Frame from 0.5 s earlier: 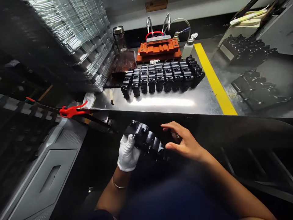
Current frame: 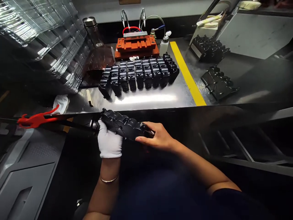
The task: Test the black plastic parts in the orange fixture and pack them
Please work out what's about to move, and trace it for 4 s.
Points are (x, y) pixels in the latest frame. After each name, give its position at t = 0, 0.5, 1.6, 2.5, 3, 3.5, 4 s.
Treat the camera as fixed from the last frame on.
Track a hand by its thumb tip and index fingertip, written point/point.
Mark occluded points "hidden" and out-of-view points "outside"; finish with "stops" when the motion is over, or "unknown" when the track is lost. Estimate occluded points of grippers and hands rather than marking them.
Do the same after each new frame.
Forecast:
black plastic part: (126, 126) hidden (180, 70) stops
black plastic part: (220, 84) (220, 84) (141, 121) (141, 130) stops
slim trimming knife: hidden hidden hidden (157, 104) (159, 105) (158, 111) (160, 113)
left hand: (100, 119)/(108, 111) (139, 128)/(139, 133) (143, 118)/(142, 115) (134, 127)/(132, 120) stops

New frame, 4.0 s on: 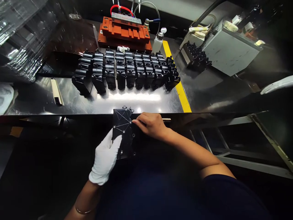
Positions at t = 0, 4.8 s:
slim trimming knife: (152, 120) (128, 146)
right hand: (134, 121)/(139, 123) (125, 144)/(126, 149)

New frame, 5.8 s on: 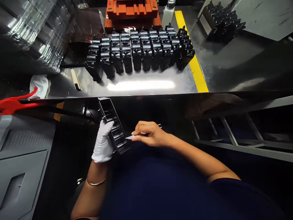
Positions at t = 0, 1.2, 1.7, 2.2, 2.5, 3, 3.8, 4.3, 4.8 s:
black plastic part: hidden (124, 153) (125, 155) (126, 157) (127, 159) (124, 153) (125, 135) (129, 137) (126, 138)
slim trimming knife: (142, 133) (145, 116) (151, 125) (160, 118) (162, 122) (153, 120) (158, 123) stops
right hand: (133, 140)/(133, 139) (137, 115)/(136, 119) (135, 124)/(137, 129) (145, 126)/(150, 127) (148, 136)/(155, 136) (139, 118)/(139, 124) (138, 138)/(149, 131) (142, 144)/(152, 134) (148, 134)/(150, 133)

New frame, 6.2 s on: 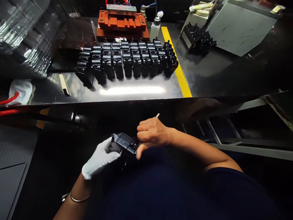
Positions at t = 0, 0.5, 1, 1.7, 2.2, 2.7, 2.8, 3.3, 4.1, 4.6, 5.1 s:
black plastic part: (125, 147) (123, 144) (126, 144) (115, 128) (113, 129) (119, 135) (118, 135) (119, 139) (117, 144) (116, 141) (116, 140)
slim trimming knife: (148, 130) (145, 129) (147, 134) (137, 127) (137, 140) (143, 125) (142, 125) (145, 129) (149, 144) (148, 136) (144, 138)
left hand: (121, 153)/(122, 140) (121, 150)/(122, 141) (123, 150)/(122, 136) (111, 130)/(115, 122) (109, 132)/(114, 123) (117, 135)/(119, 126) (117, 135)/(119, 126) (115, 142)/(120, 130) (119, 153)/(121, 141) (117, 144)/(120, 134) (118, 143)/(122, 135)
right hand: (135, 161)/(146, 139) (131, 158)/(143, 138) (139, 156)/(146, 143) (134, 126)/(132, 131) (127, 146)/(130, 150) (135, 127)/(135, 126) (135, 128)/(135, 127) (138, 130)/(137, 130) (138, 176)/(149, 155) (134, 156)/(145, 145) (135, 157)/(145, 145)

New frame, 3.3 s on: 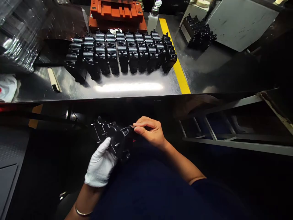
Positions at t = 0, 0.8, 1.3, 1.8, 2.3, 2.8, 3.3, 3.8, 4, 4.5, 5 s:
black plastic part: (114, 137) (112, 143) (111, 140) (112, 139) (110, 139) (112, 140) (108, 134) (102, 139) (104, 139) (106, 138) (113, 140)
slim trimming knife: (142, 127) (145, 143) (145, 134) (141, 137) (143, 137) (147, 121) (139, 129) (131, 131) (133, 135) (136, 129) (136, 122)
left hand: (111, 140)/(115, 128) (114, 153)/(117, 140) (112, 144)/(116, 133) (113, 143)/(117, 133) (112, 145)/(116, 133) (111, 144)/(112, 151) (110, 137)/(112, 126) (103, 146)/(105, 134) (107, 149)/(110, 140) (107, 143)/(104, 136) (106, 139)/(109, 133)
right hand: (134, 129)/(133, 128) (134, 176)/(146, 154) (130, 156)/(141, 143) (131, 157)/(142, 144) (130, 160)/(145, 148) (136, 132)/(132, 119) (126, 126)/(129, 132) (122, 141)/(124, 135) (121, 157)/(129, 143) (117, 146)/(131, 136) (123, 128)/(129, 128)

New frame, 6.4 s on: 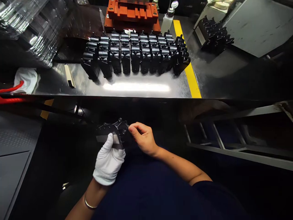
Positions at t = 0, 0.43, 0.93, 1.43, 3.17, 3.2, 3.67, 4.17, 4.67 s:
black plastic part: (114, 134) (118, 136) (115, 138) (115, 138) hidden hidden (100, 137) (100, 138) (114, 136)
slim trimming knife: (136, 129) (139, 129) (146, 131) (146, 131) (150, 129) (150, 127) (151, 133) (151, 134) (158, 131)
left hand: (113, 136)/(112, 124) (112, 136)/(110, 128) (115, 139)/(118, 125) (114, 141)/(120, 127) unknown
right hand: (129, 128)/(129, 133) (133, 130)/(131, 134) (135, 134)/(133, 136) (136, 133)/(134, 136) (137, 127)/(135, 126) (138, 126)/(136, 124) (135, 133)/(137, 138) (135, 133)/(137, 139) (143, 148)/(149, 147)

